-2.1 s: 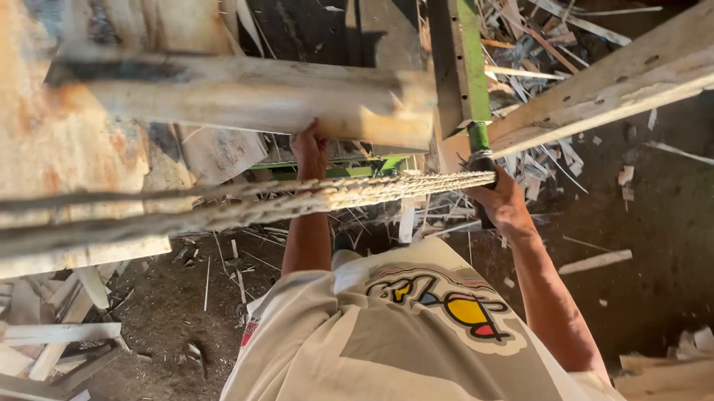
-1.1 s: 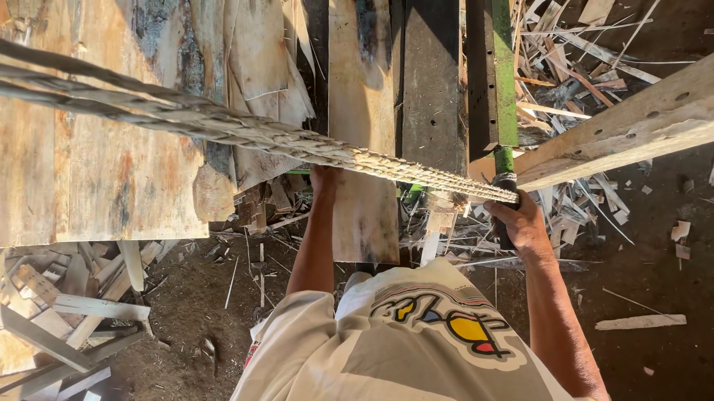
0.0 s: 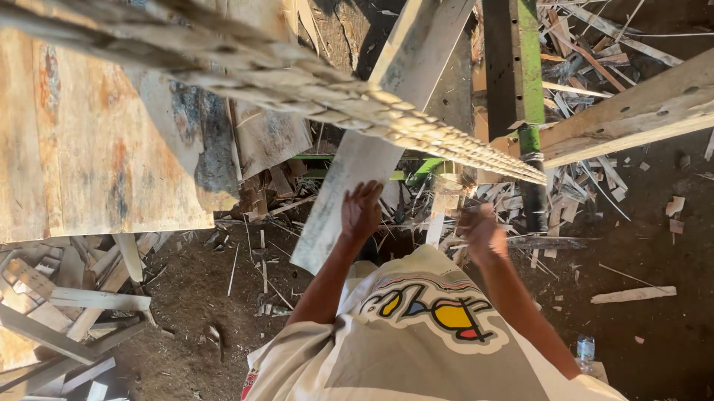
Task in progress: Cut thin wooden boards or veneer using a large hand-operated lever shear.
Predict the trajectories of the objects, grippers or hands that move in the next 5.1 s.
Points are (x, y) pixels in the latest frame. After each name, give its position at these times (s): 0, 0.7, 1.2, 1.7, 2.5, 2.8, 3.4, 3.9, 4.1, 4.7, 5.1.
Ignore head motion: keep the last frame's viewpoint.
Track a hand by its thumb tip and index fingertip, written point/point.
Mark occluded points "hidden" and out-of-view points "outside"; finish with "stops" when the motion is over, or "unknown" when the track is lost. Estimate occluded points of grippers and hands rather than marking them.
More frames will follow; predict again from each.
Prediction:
long pale veneer sheet: (385, 117) (385, 125) (351, 136) (363, 148) (356, 160) (356, 155) (354, 139) (362, 144) (354, 144) (355, 140) (352, 145)
small dark veneer scrap: hidden hidden hidden hidden hidden (421, 101) (414, 99) (423, 141) (416, 109) hidden hidden
left hand: (374, 200)/(381, 185) (357, 214)/(359, 173) (366, 158)/(347, 132) (352, 193)/(353, 186) (340, 201)/(340, 193) (336, 201)/(338, 190) (335, 195)/(336, 187) (335, 193)/(334, 191) (334, 192)/(335, 186) (332, 187)/(332, 178) (332, 175)/(330, 174)
right hand: (479, 207)/(462, 209) (361, 178)/(387, 159) (339, 220)/(355, 183) (410, 109)/(383, 93) (415, 101)/(406, 105) (411, 105)/(414, 101) (401, 109)/(401, 110) (409, 145)/(402, 152) (393, 158)/(395, 152) (391, 132)/(398, 132) (393, 219)/(390, 210)

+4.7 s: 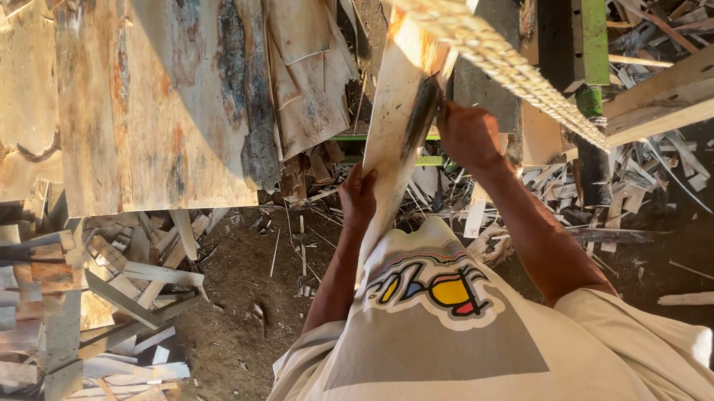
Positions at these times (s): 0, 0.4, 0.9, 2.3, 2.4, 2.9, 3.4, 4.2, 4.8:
green shear lever with blade: (591, 53) (591, 53) (591, 53) (580, 41) (572, 47) outside (553, 52) outside outside
long pale veneer sheet: (398, 123) (394, 129) (368, 27) (310, 103) (315, 85) (353, 51) (342, 55) (358, 138) (298, 192)
left hand: (374, 171)/(373, 161) (373, 159)/(371, 158) (348, 94)/(343, 78) (344, 119)/(332, 124) (348, 98)/(340, 102) (361, 61)/(351, 67) (359, 75)/(350, 84) (359, 154)/(356, 154) (300, 217)/(291, 213)
right hand: (436, 114)/(443, 115) (433, 205)/(430, 196) (547, 224)/(574, 221) (560, 159)/(570, 137) (555, 166)/(568, 137) (683, 132)/(659, 80) (546, 171)/(557, 148) (500, 184)/(502, 175) (440, 178)/(436, 164)

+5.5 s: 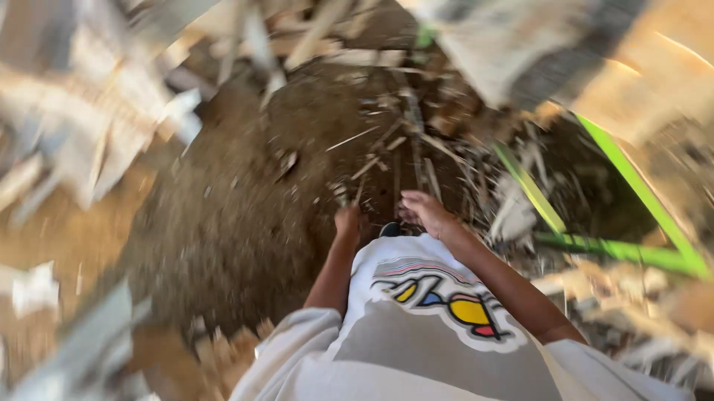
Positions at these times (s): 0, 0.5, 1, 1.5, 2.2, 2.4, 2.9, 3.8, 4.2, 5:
veneer sheet with dark knot hole: (694, 233) (694, 233) (694, 233) outside outside outside outside outside outside outside
left hand: (354, 203)/(357, 208) (459, 166)/(453, 168) (491, 193)/(485, 190) (468, 193)/(464, 194) (583, 171)/(578, 166) outside outside (701, 123)/(700, 118) (592, 156)/(587, 149) (582, 196)/(582, 185)
right hand: (405, 201)/(402, 193) (497, 253)/(495, 252) (588, 253)/(586, 254) (659, 234)/(661, 237) outside outside outside outside outside (662, 236)/(653, 242)

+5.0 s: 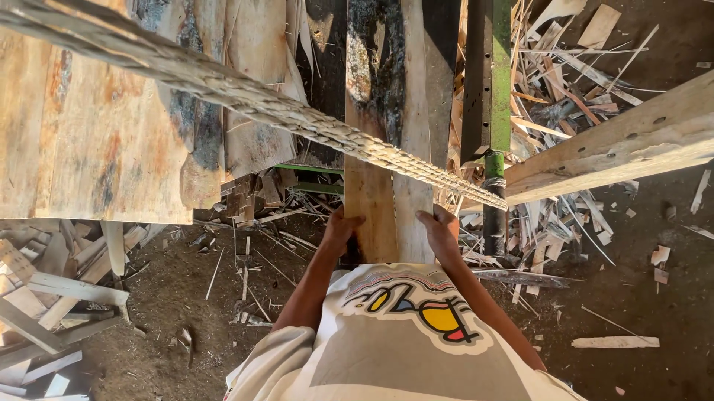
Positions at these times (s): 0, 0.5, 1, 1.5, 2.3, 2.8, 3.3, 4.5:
veneer sheet with dark knot hole: (388, 128) (423, 125) (409, 126) (398, 111) (428, 126) (410, 134) (412, 135) (432, 139)
left hand: (364, 217)/(362, 207) (416, 214)/(416, 208) (404, 188)/(390, 167) (396, 154)/(395, 146) (414, 156)/(413, 141) (365, 177)/(375, 179) (369, 209)/(375, 209) (395, 232)/(389, 207)
right hand: (418, 213)/(420, 220) (426, 210)/(436, 210) (417, 209)/(424, 208) (388, 222)/(408, 199) (422, 216)/(445, 205) (431, 218)/(457, 212) (446, 228)/(452, 229) (467, 236)/(480, 237)

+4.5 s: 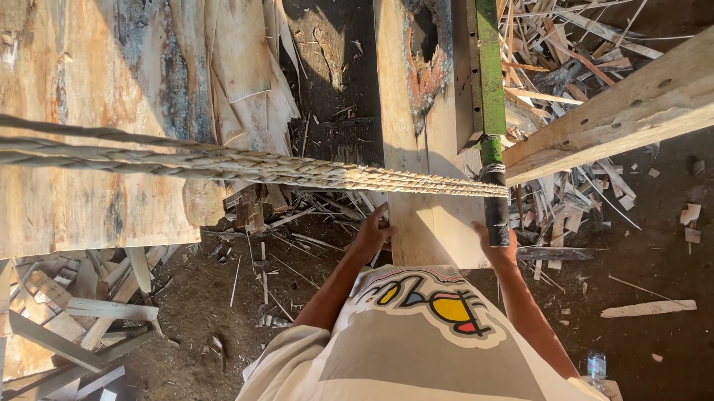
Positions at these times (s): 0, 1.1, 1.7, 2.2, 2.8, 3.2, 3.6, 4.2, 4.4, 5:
green shear lever with blade: (489, 87) (484, 86) (482, 79) (475, 73) (476, 78) (479, 83) (480, 91) (481, 84) (482, 79) (477, 75)
veneer sheet with dark knot hole: (426, 128) (433, 130) (435, 131) (426, 132) (431, 142) (430, 141) (417, 144) (431, 123) (439, 117) (438, 115)
left hand: (396, 228)/(388, 203) (418, 226)/(410, 206) (423, 220)/(419, 219) (413, 222)/(412, 205) (411, 222)/(409, 204) (396, 240)/(392, 227) (374, 247)/(374, 238) (414, 211)/(415, 215) (420, 207)/(419, 212) (420, 197)/(417, 185)
right hand: (471, 225)/(485, 224) (473, 211)/(483, 192) (476, 206)/(484, 185) (478, 197)/(482, 178) (480, 203)/(484, 181) (475, 208)/(483, 183) (473, 212)/(480, 191) (474, 216)/(484, 199) (477, 218)/(486, 200) (472, 218)/(480, 196)

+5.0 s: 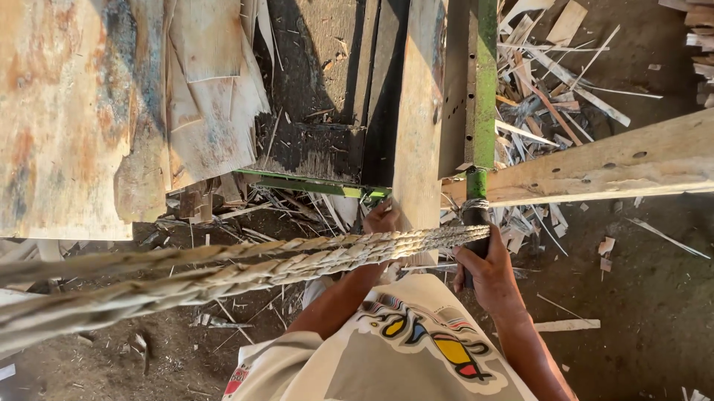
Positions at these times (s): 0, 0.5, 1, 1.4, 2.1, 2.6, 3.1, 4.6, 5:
green shear lever with blade: (483, 106) (474, 105) (459, 109) (457, 115) (464, 100) (471, 91) (480, 93) (464, 102) (464, 102)
veneer sheet with dark knot hole: (422, 128) (419, 121) (414, 121) (416, 122) (405, 107) (394, 80) (370, 86) (324, 104) (265, 171)
left hand: (394, 209)/(391, 196) (399, 188)/(395, 176) (398, 151)/(395, 142) (395, 150)/(394, 141) (378, 152)/(371, 142) (374, 151)/(379, 148) (356, 160)/(362, 157) (294, 150)/(286, 136) (114, 231)/(114, 227)
right hand: (457, 250)/(465, 225) (450, 246)/(461, 222) (438, 241)/(463, 216) (438, 239)/(457, 215) (435, 235)/(454, 216) (438, 235)/(450, 220) (446, 233)/(458, 216) (376, 226)/(381, 211) (318, 134)/(312, 140)

